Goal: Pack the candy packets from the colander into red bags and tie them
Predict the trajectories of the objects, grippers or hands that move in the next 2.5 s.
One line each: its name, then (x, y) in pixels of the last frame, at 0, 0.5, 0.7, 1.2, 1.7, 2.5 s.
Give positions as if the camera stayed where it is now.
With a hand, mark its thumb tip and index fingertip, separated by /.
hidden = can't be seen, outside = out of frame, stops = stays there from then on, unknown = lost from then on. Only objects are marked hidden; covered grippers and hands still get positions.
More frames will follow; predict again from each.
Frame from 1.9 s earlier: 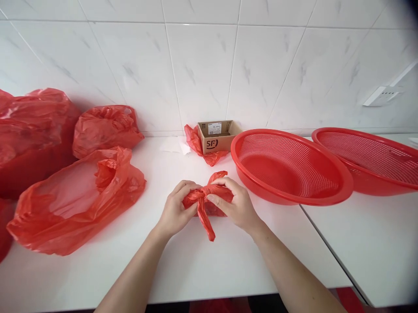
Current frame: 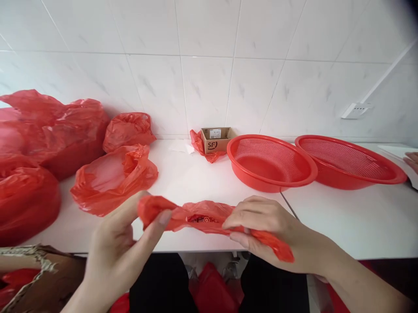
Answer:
red plastic bag with knotted handles: (205, 217) (199, 215) (205, 195) (223, 229) (202, 209) (210, 220)
left hand: (172, 215)/(175, 213) (143, 181)/(135, 185) (141, 118)/(140, 131) (229, 161)/(232, 158) (220, 150)/(221, 168) (181, 185)/(185, 184)
right hand: (237, 237)/(226, 239) (261, 182)/(251, 185) (260, 136)/(254, 138) (218, 137)/(230, 143) (228, 162)/(228, 167) (246, 178)/(245, 190)

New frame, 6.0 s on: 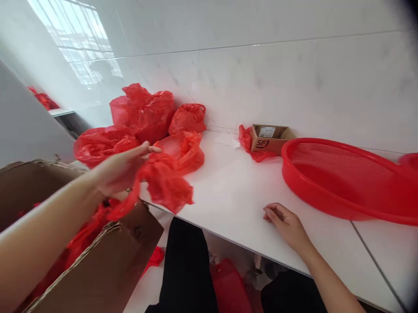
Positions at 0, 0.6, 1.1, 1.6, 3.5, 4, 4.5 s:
red plastic bag with knotted handles: (165, 183) (256, 204) (259, 210) (262, 209) hidden hidden hidden
red plastic carrier bag: hidden hidden hidden hidden hidden (188, 147) (199, 122)
left hand: (165, 147)/(176, 155) (245, 208)/(252, 195) (238, 200)/(246, 197) (251, 217)/(260, 209) unknown
right hand: (266, 209)/(265, 212) (264, 215)/(260, 205) (289, 207)/(286, 193) (284, 216)/(268, 216) (280, 219)/(279, 228) stops

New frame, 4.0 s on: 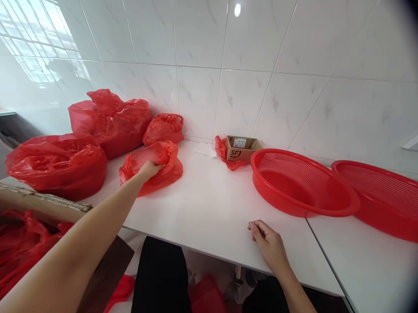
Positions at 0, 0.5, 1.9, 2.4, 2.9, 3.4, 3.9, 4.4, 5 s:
red plastic carrier bag: (163, 158) (173, 135) (245, 225) (246, 225) (246, 226) (294, 248) (302, 296) (264, 278) (251, 243)
red plastic colander: (300, 183) (300, 183) (300, 183) (300, 183) (300, 183) (339, 189) (413, 207) stops
red plastic colander: (382, 197) (382, 197) (382, 197) (382, 197) outside outside (271, 192) (290, 183) (290, 183)
left hand: (161, 152)/(160, 161) (157, 127)/(158, 130) (202, 214)/(197, 211) unknown
right hand: (252, 224)/(251, 233) (251, 223)/(251, 232) (307, 255)/(307, 246) (302, 250)/(291, 238) outside outside (337, 238)/(348, 236) (329, 238)/(327, 220) (254, 247)/(251, 230)

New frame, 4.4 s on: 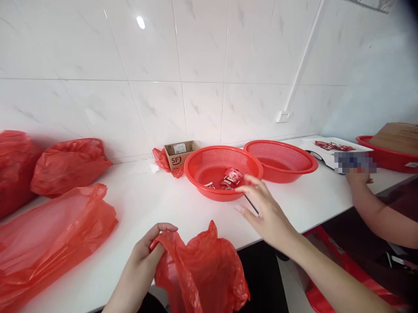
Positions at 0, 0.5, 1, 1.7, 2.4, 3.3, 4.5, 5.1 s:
red plastic carrier bag: (202, 274) (190, 248) (190, 243) (189, 233) (186, 262) (205, 248) (203, 223) (198, 218)
left hand: (174, 231)/(176, 231) (168, 229)/(167, 222) (136, 234)/(135, 224) (132, 237)/(146, 231) (102, 243)/(107, 247) (158, 239)/(164, 218) (164, 207)/(172, 194) (168, 209)/(176, 191)
right hand: (241, 206)/(237, 193) (197, 248)/(194, 233) (223, 216)/(213, 207) (225, 223)/(214, 214) (227, 251)/(204, 242) (212, 175)/(204, 168) (225, 187)/(222, 181) (199, 216)/(196, 207)

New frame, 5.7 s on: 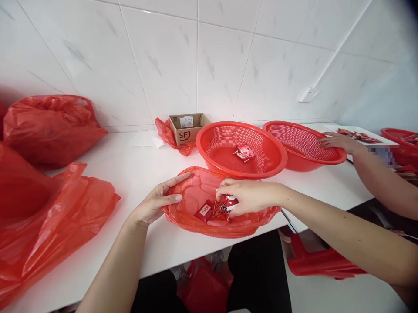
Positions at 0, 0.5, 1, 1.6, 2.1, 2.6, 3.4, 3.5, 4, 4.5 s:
red plastic colander: (240, 150) (240, 150) (240, 150) (240, 150) (240, 150) (240, 150) (240, 150) (240, 150) (240, 150) (247, 155)
pink candy packet: (245, 152) (243, 161) (242, 168) (240, 171) (245, 158) (226, 162) (204, 194) stops

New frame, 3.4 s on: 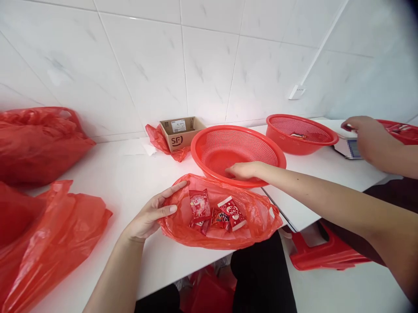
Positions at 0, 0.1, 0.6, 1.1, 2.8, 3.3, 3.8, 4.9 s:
red plastic carrier bag: (219, 213) (218, 213) (217, 214) (215, 220) (169, 242) hidden outside (182, 298)
red plastic colander: (238, 155) (238, 155) (238, 155) (241, 159) (258, 165) stops
left hand: (177, 206)/(186, 183) (176, 206)/(186, 184) (176, 204)/(186, 183) (177, 203)/(181, 178) outside (224, 218)/(206, 177) (160, 179)/(172, 208) (139, 239)/(183, 220)
right hand: (231, 183)/(227, 182) (234, 185)/(230, 185) (227, 189)/(226, 179) (237, 200)/(229, 187) (249, 115)/(251, 106) unknown

